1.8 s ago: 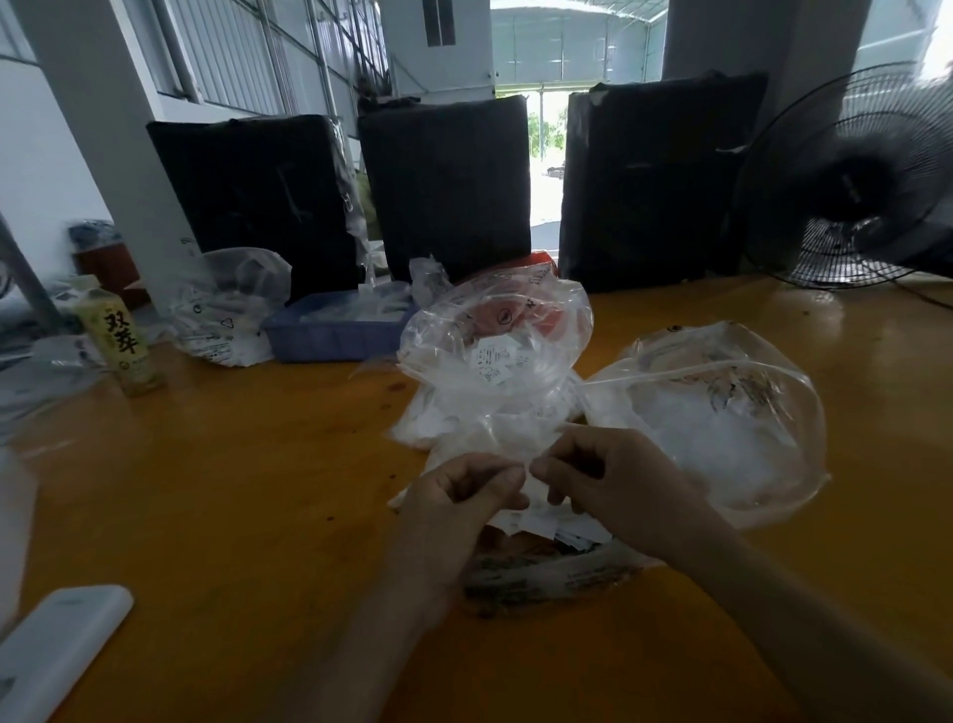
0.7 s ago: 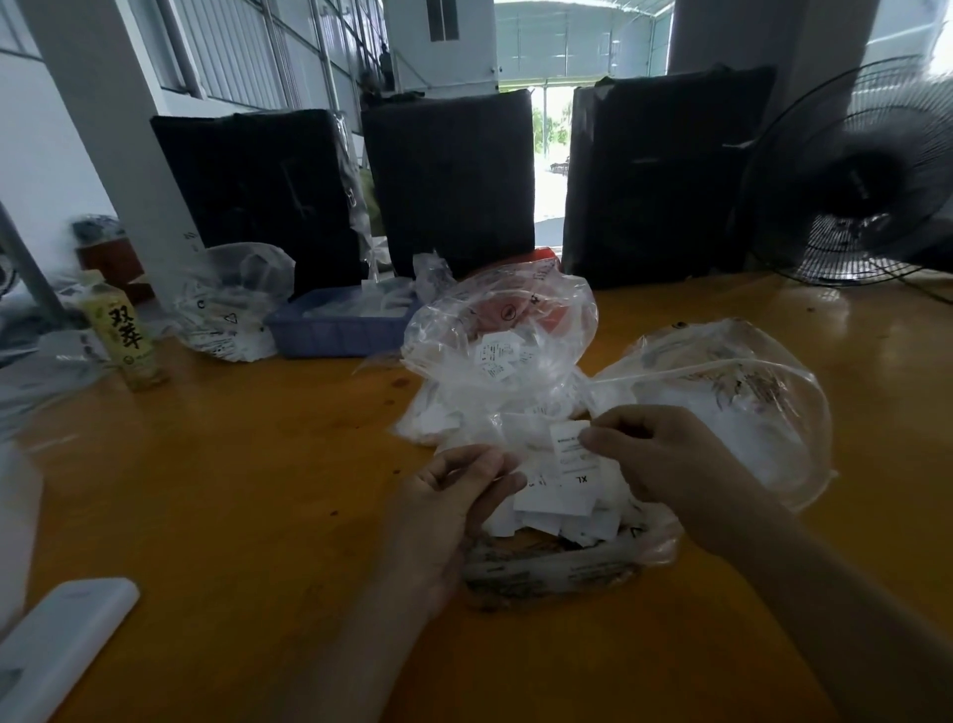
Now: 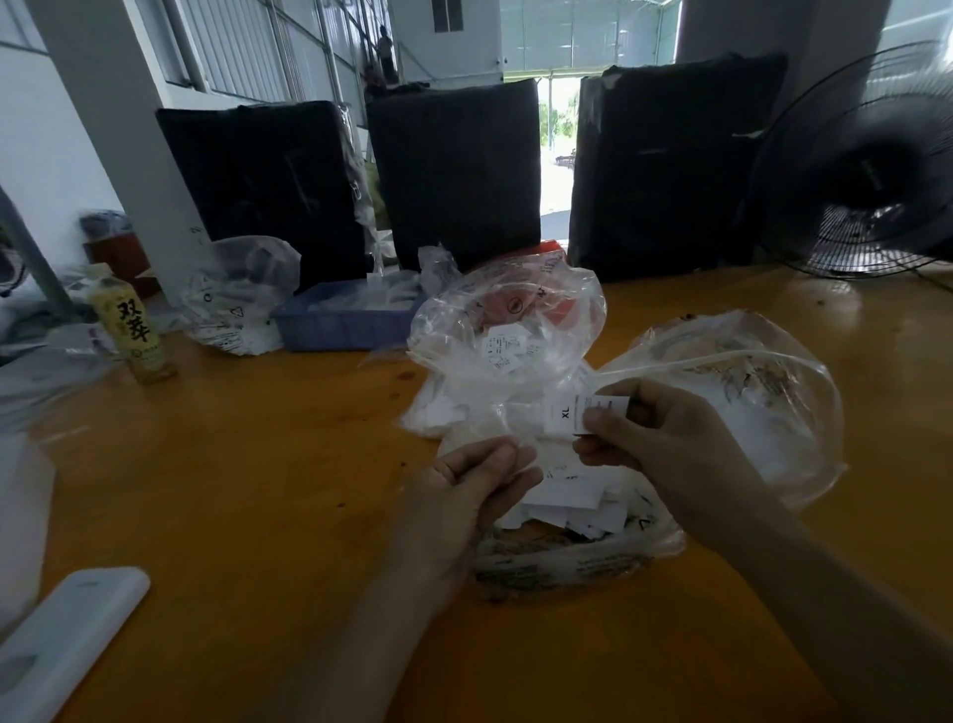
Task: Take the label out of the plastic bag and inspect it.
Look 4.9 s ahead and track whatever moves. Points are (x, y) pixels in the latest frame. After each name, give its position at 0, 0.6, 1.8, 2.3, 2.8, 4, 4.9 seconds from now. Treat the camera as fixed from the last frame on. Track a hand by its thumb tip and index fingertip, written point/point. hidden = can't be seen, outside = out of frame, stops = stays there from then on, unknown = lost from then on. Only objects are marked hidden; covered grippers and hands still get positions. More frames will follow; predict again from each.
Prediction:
white printed label: (587, 414) (564, 441) (544, 467) (524, 472) (526, 451) (510, 344) (510, 344)
small clear plastic pouch: (521, 423) (525, 431) (536, 462) (524, 469) (526, 452) hidden hidden
left hand: (508, 453)/(518, 441) (508, 449)/(520, 439) (525, 460)/(529, 444) (518, 456)/(525, 443) (520, 465)/(523, 454) (506, 455)/(526, 456) (553, 462)/(558, 452)
right hand: (593, 414)/(587, 411) (571, 433)/(575, 429) (555, 445)/(560, 428) (550, 439)/(548, 452) (553, 442)/(555, 432) (692, 445)/(700, 452) (545, 491)/(570, 484)

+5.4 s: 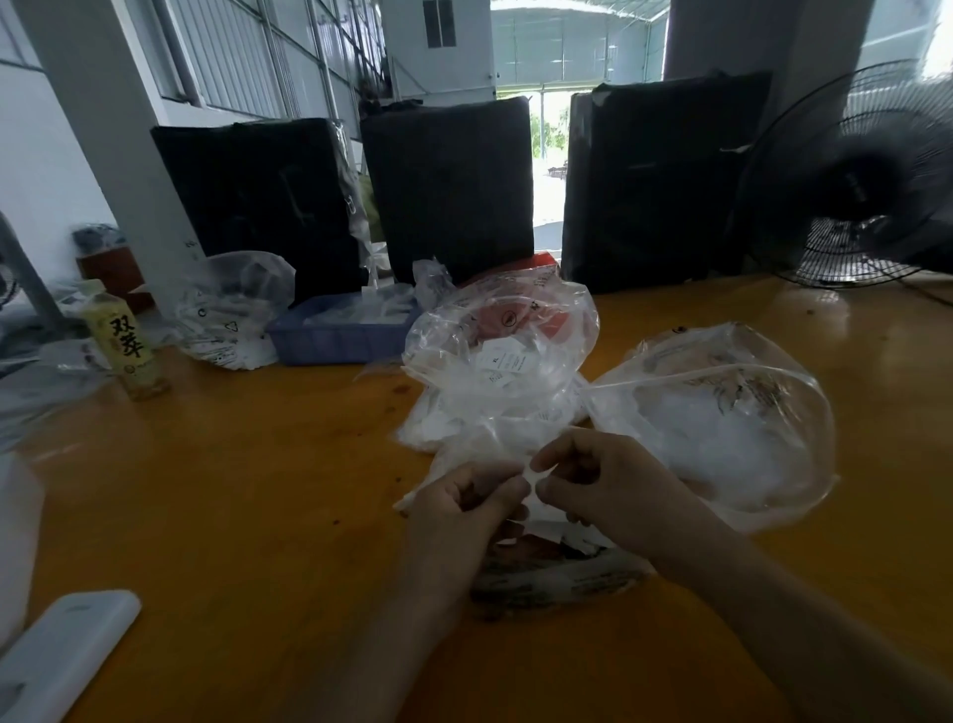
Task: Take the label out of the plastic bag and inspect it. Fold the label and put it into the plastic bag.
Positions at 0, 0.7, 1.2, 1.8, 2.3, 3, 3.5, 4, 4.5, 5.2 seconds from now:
white printed label: hidden hidden hidden (563, 437) (569, 427) (555, 445) (554, 464) (550, 475) (542, 491) (539, 486)
small clear plastic pouch: (530, 473) (510, 455) (500, 441) (516, 443) (524, 439) (530, 447) (531, 454) (537, 463) (538, 485) (537, 481)
left hand: (519, 480)/(522, 471) (469, 440)/(505, 452) (480, 459)/(488, 452) (499, 469)/(505, 461) (505, 465)/(517, 456) (526, 485)/(527, 467) (529, 480)/(527, 465) (519, 470)/(536, 481) (518, 475)/(530, 465) (513, 468)/(525, 456)
right hand: (538, 478)/(535, 468) (536, 456)/(544, 480) (538, 482)/(540, 480) (580, 425)/(576, 449) (580, 421)/(576, 425) (574, 427)/(560, 424) (575, 439)/(553, 435) (572, 439)/(553, 437) (558, 464)/(536, 446) (547, 461)/(549, 438)

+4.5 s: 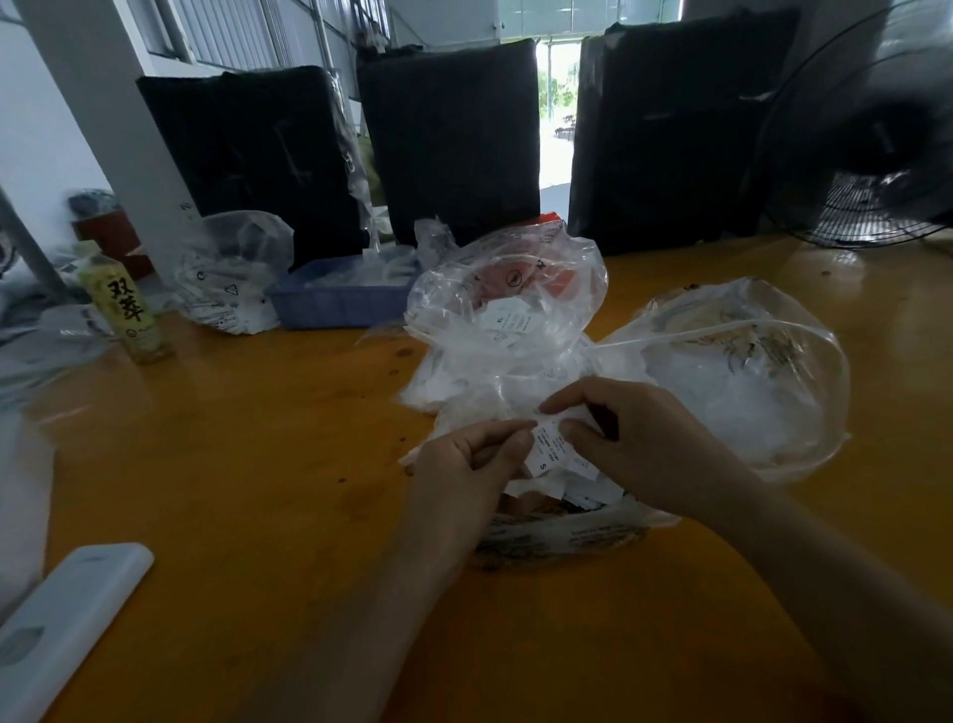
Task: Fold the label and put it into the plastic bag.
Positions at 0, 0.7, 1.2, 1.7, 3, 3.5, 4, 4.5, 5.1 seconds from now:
white printed label: (548, 446) (545, 441) (518, 457) (513, 456) (507, 323) stops
small clear plastic pouch: (543, 441) (542, 438) (518, 458) (514, 457) hidden hidden hidden hidden hidden
small clear plastic pouch: hidden hidden hidden hidden hidden (552, 406) (538, 422) (541, 416) (529, 415)
left hand: (523, 432)/(535, 421) (518, 425)/(531, 413) (514, 421)/(524, 407) (506, 409)/(520, 402) (473, 406)/(516, 423) (512, 393)/(545, 415) (516, 413)/(541, 439) (537, 440)/(535, 425) (528, 433)/(545, 449)
right hand: (563, 421)/(541, 403) (552, 418)/(555, 394) (541, 427)/(546, 425) (535, 439)/(538, 426) (706, 379)/(722, 420) (590, 388)/(578, 428) (550, 427)/(550, 425) (558, 400)/(563, 436) (557, 405)/(559, 424)

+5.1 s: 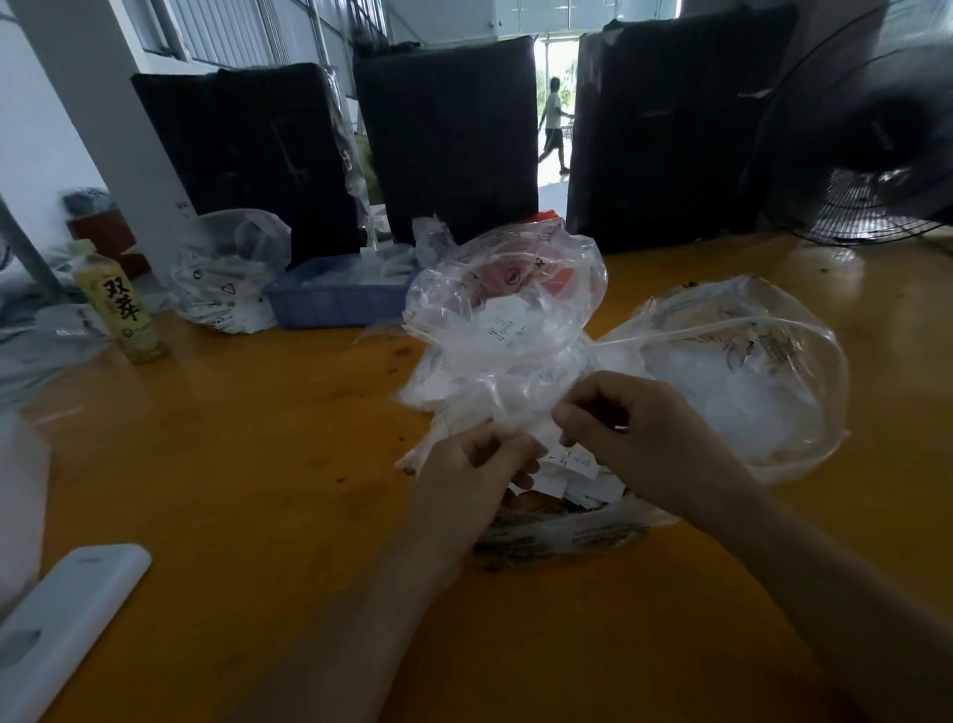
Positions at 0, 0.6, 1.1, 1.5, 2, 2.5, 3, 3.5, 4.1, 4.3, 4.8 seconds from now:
white printed label: hidden hidden hidden (589, 392) (597, 383) (587, 387) (580, 393) (542, 434) (521, 457) (516, 413) (505, 319)
small clear plastic pouch: (529, 413) (519, 414) (514, 407) (521, 401) (523, 400) (532, 397) (535, 399) (537, 430) (521, 454) (530, 371) hidden
left hand: (528, 431)/(545, 447) (518, 431)/(513, 418) (503, 426)/(509, 415) (499, 415)/(503, 412) (504, 423)/(512, 413) (518, 430)/(527, 412) (523, 434)/(530, 414) (523, 431)/(528, 414) (521, 427)/(529, 414) (506, 404)/(512, 404) (488, 411)/(523, 419)
right hand: (556, 404)/(559, 422) (570, 461)/(555, 435) (552, 457)/(558, 459) (583, 371)/(579, 399) (591, 378)/(581, 377) (584, 385)/(583, 373) (580, 389)/(581, 384) (559, 416)/(542, 409) (534, 433)/(531, 430) (536, 350)/(541, 352) (564, 279)/(572, 315)

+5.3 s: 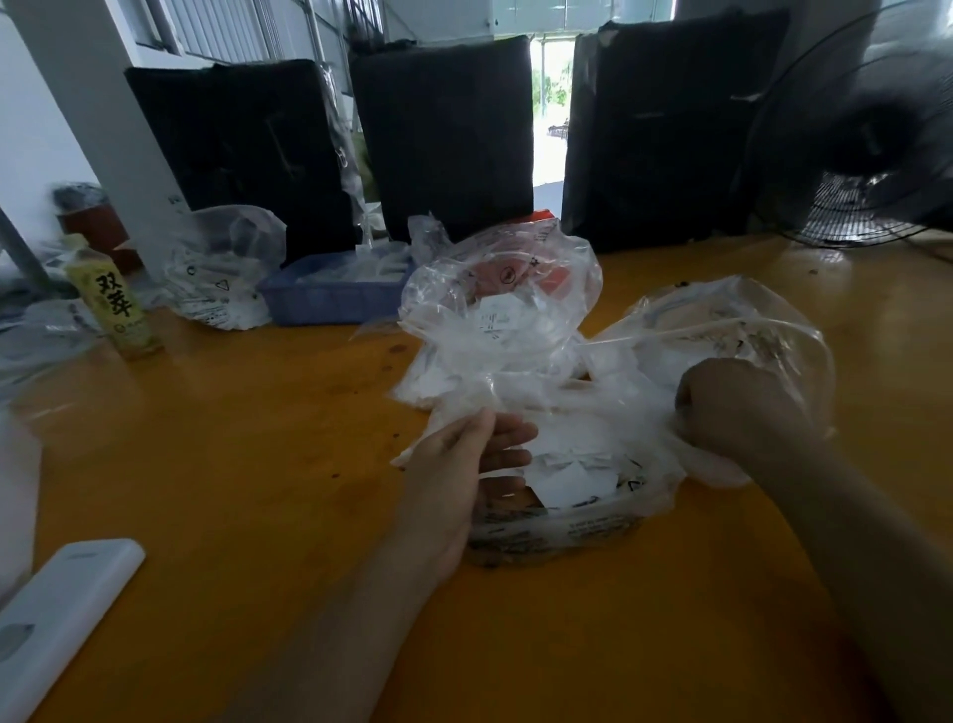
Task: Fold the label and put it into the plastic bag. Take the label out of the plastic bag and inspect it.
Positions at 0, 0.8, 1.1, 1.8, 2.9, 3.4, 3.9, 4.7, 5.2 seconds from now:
white printed label: hidden hidden hidden hidden hidden (566, 387) (573, 369) (553, 406) (544, 417)
small clear plastic pouch: hidden (593, 364) (534, 411) (503, 421) (510, 400) (518, 394) (524, 395) (528, 406) (532, 419)
left hand: (481, 412)/(520, 425) (502, 397)/(518, 406) (521, 415)/(525, 409) (496, 429)/(497, 422) (498, 411)/(511, 408) (499, 419)/(510, 406) (519, 430)/(523, 412) (528, 434)/(527, 420) (539, 444)/(529, 422)
right hand: (686, 412)/(690, 415) (627, 351)/(611, 346) (553, 406)/(541, 403) (731, 365)/(726, 403) (544, 486)/(547, 479) (574, 382)/(582, 348) (577, 370)/(593, 389) (560, 407)/(565, 409) (555, 396)/(552, 401)

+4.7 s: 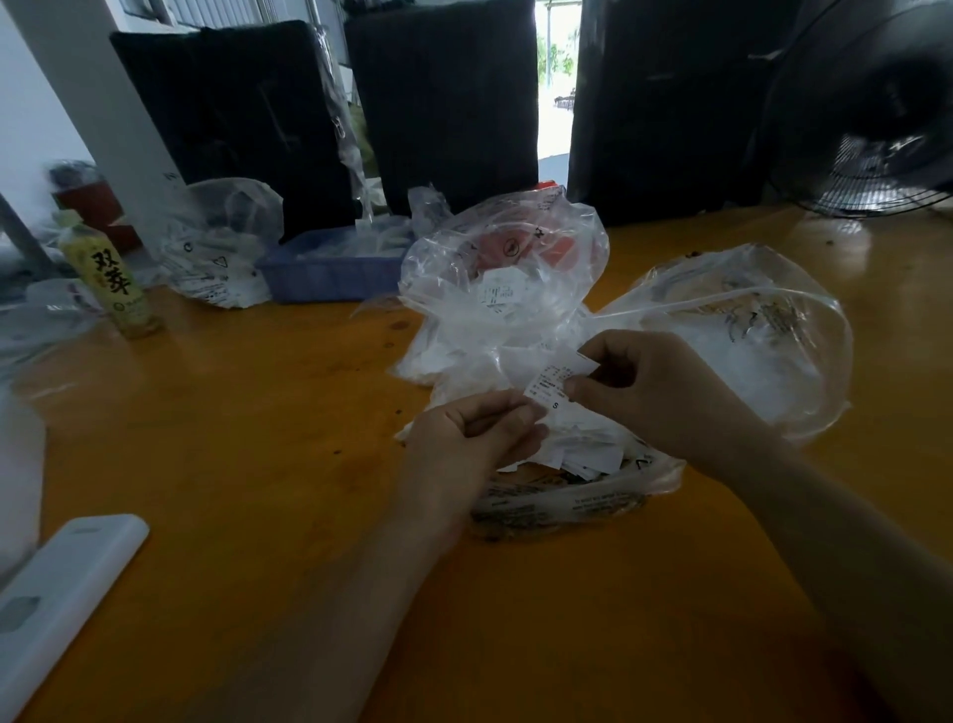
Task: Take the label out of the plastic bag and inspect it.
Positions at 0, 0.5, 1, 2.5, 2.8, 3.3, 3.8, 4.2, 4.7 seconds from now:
white printed label: (558, 380) (548, 391) (542, 383) (546, 364) (546, 363) (542, 373) (541, 374) (547, 367) (547, 368)
right hand: (565, 381)/(570, 383) (560, 370)/(557, 375) (564, 368)/(559, 374) (567, 359)/(574, 350) (568, 355)/(577, 347) (563, 364)/(569, 356) (568, 359)/(569, 351) stops

